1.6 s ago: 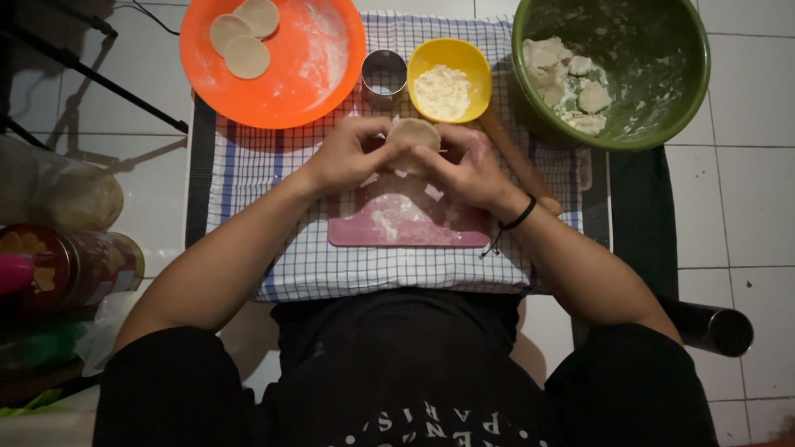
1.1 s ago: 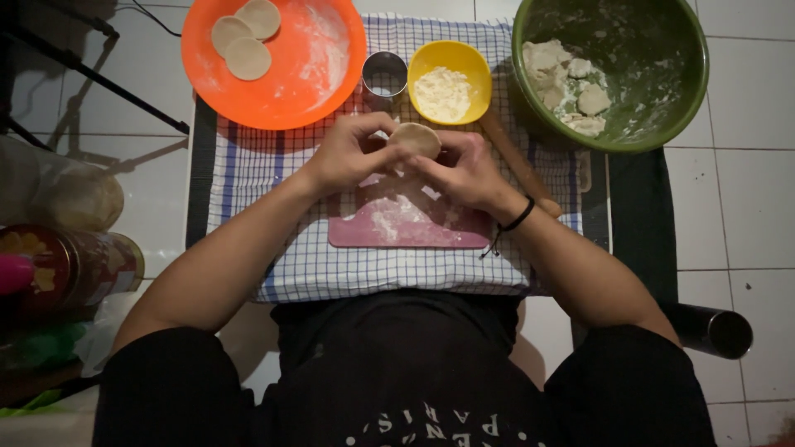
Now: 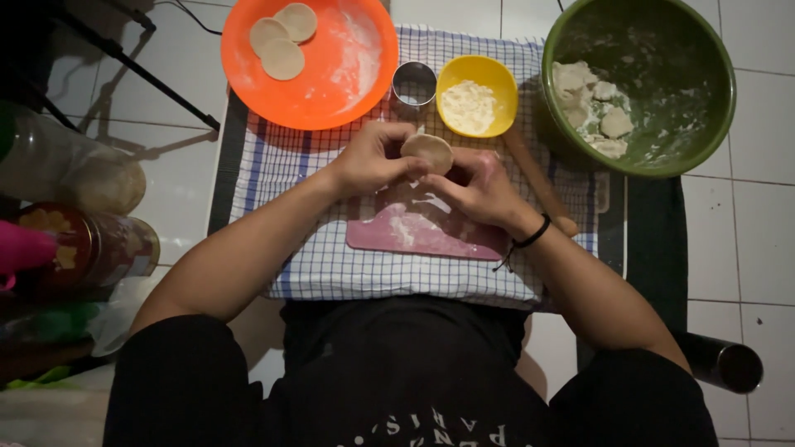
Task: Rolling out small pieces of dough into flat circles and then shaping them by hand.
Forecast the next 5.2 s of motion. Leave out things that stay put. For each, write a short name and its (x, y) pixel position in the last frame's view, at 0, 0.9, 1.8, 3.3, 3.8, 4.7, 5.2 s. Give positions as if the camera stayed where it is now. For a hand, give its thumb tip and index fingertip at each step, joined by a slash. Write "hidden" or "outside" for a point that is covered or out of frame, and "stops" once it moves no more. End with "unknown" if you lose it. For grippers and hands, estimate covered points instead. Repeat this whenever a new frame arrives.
flat round dough piece: (426, 155) (429, 160) (436, 171) (426, 168) (430, 176) (426, 167) (437, 146)
left hand: (431, 164)/(418, 161) (436, 155)/(426, 164) (435, 152)/(431, 158) (430, 151)/(431, 154) (435, 172)/(427, 170) (431, 146)/(426, 158) (433, 159)/(426, 164)
right hand: (417, 182)/(433, 185) (432, 173)/(444, 194) (429, 178)/(455, 195) (430, 163)/(456, 192) (438, 158)/(456, 189) (427, 174)/(448, 195) (435, 167)/(443, 185)

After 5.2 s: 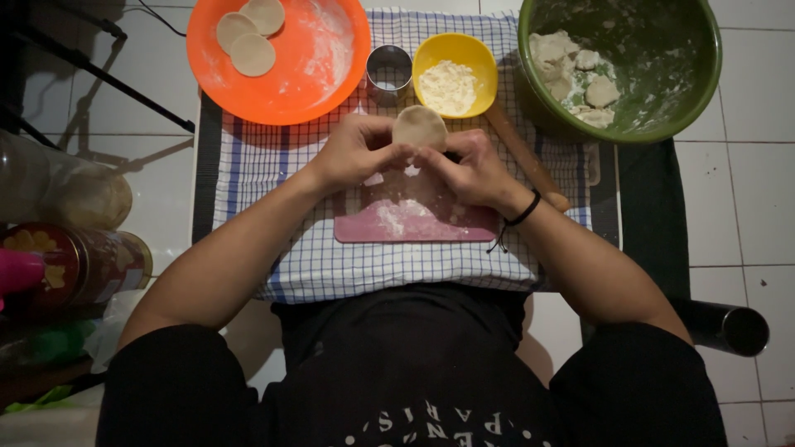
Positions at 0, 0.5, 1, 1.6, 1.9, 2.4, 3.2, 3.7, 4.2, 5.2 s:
flat round dough piece: (419, 132) (417, 132) (416, 141) (411, 150) (410, 155) (409, 160) (405, 166) (407, 164) (410, 162) (412, 148)
left hand: (415, 145)/(409, 151) (414, 152)/(404, 157) (405, 128)/(401, 153) (406, 132)/(391, 164) (408, 128)/(408, 140) (409, 137)/(412, 140) (413, 145)/(412, 148) (414, 148)/(413, 140) (415, 143)/(414, 144) (412, 135)/(412, 129)
right hand: (418, 153)/(428, 172) (422, 150)/(433, 174) (412, 163)/(435, 180) (419, 152)/(445, 183) (414, 154)/(442, 182) (415, 156)/(441, 181) (408, 156)/(432, 179) (403, 166)/(429, 175) (413, 154)/(429, 169) (410, 142)/(433, 170)

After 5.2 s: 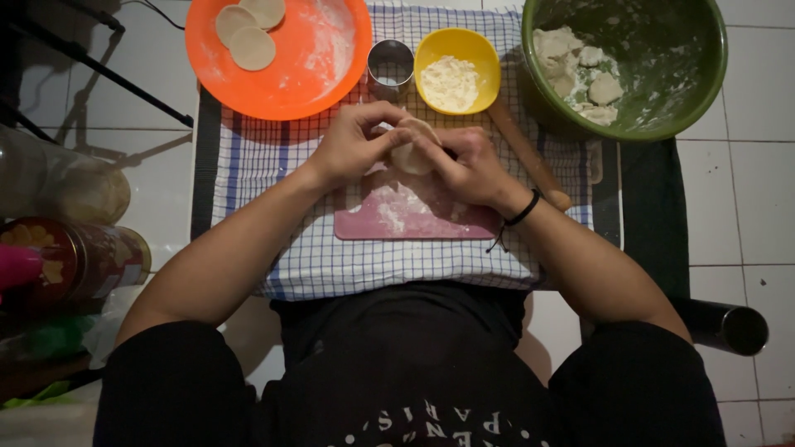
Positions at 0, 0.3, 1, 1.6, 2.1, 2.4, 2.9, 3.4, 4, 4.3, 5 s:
flat round dough piece: (414, 147) (415, 145) (418, 136) (413, 128) (413, 135) (413, 137) (416, 139) (413, 130) (414, 131) (417, 139) (415, 129)
left hand: (414, 134)/(414, 127) (407, 128)/(405, 126) (412, 132)/(410, 133) (413, 130)/(409, 130) (415, 135)/(413, 133) (415, 136)/(405, 138) (414, 144)/(410, 146) (416, 130)/(410, 131) (417, 125)/(409, 132) (414, 141)/(411, 144) (416, 128)/(405, 139)
right hand: (412, 140)/(435, 168) (410, 145)/(436, 170) (415, 151)/(436, 170) (415, 149)/(438, 170) (412, 155)/(427, 171) (414, 159)/(433, 173) (419, 163)/(437, 181) (413, 153)/(432, 176) (413, 153)/(432, 176) (416, 156)/(434, 175) (421, 143)/(441, 172)

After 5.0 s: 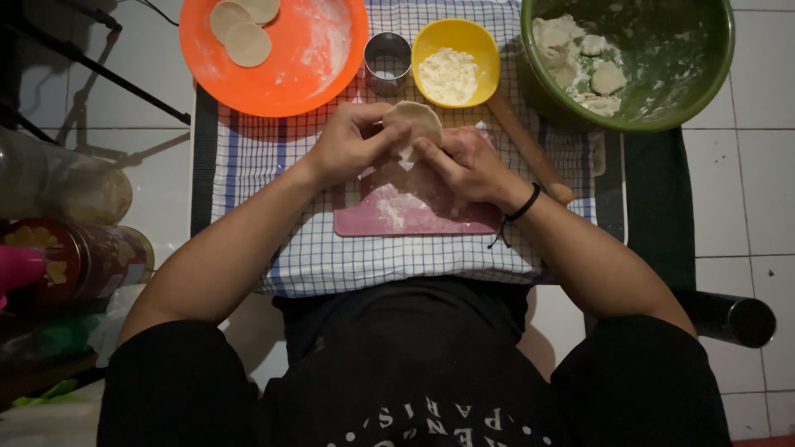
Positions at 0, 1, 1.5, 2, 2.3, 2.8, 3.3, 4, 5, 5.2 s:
flat round dough piece: (412, 128) (411, 125) (413, 129) (419, 151) (399, 127) (400, 133) (402, 136) (402, 138) (425, 175) (425, 178)
left hand: (413, 126)/(402, 138) (423, 145)/(411, 143) (413, 125)/(412, 127) (412, 133)/(414, 134) (391, 112)/(396, 117) (395, 118)/(398, 124) (396, 121)/(400, 126) (395, 125)/(399, 130) (419, 198)/(435, 144) (416, 208)/(425, 168)
right hand: (418, 142)/(439, 171) (425, 133)/(447, 167) (430, 122)/(431, 118) (437, 153)/(431, 122) (451, 183)/(431, 150) (440, 222)/(419, 197) (460, 224)/(432, 191) (436, 234)/(439, 194) (455, 176)/(455, 158) (477, 132)/(470, 121)

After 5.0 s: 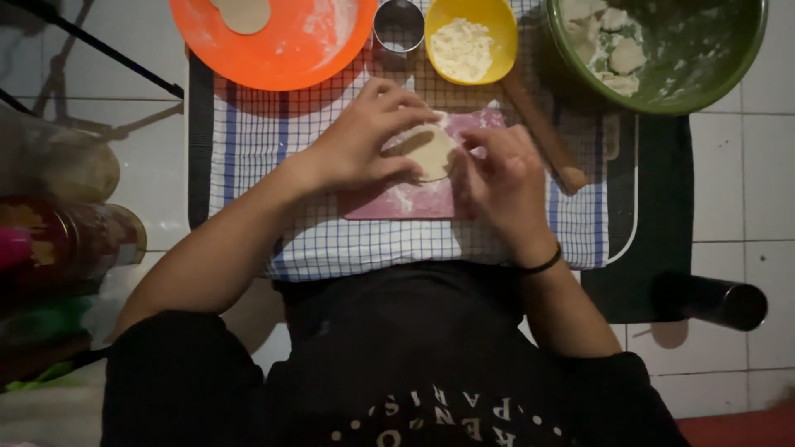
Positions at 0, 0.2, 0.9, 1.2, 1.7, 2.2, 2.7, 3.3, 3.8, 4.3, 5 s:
left hand: (420, 177)/(438, 120) (416, 188)/(426, 146) (422, 191)/(434, 159) (434, 192)/(451, 175) (413, 172)/(425, 150) (417, 186)/(430, 142) (422, 190)/(435, 132) (404, 130)/(411, 116) stops
right hand: (460, 155)/(461, 135) (485, 107)/(478, 95) (476, 56)/(468, 55) (468, 54)/(464, 51) (463, 40)/(463, 33) (467, 31)/(464, 29) (465, 34)/(464, 33) (459, 131)/(453, 124) (437, 151)/(451, 147) (451, 134)/(441, 134) (445, 137)/(449, 143)

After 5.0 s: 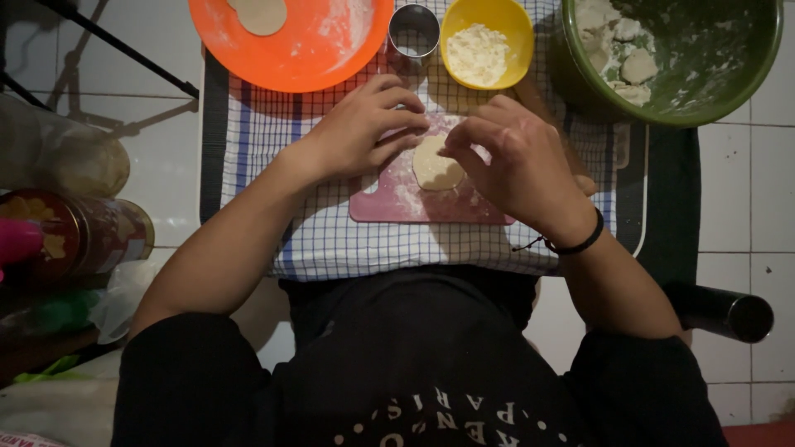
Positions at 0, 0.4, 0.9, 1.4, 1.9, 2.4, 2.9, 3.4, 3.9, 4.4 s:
left hand: (416, 141)/(421, 127) (415, 143)/(422, 127) (415, 147)/(422, 129) (402, 121)/(362, 145) (418, 152)/(404, 153) (416, 146)/(420, 138) (424, 146)/(428, 134) (415, 145)/(428, 135) (408, 181)/(429, 137) (418, 184)/(432, 136)
right hand: (455, 145)/(459, 151) (477, 92)/(476, 100) (484, 71)/(481, 64) (483, 64)/(475, 60) (485, 46)/(477, 51) (468, 125)/(458, 134) (461, 163)/(446, 144) (429, 211)/(423, 177) (432, 201)/(430, 158) (428, 218)/(424, 168)

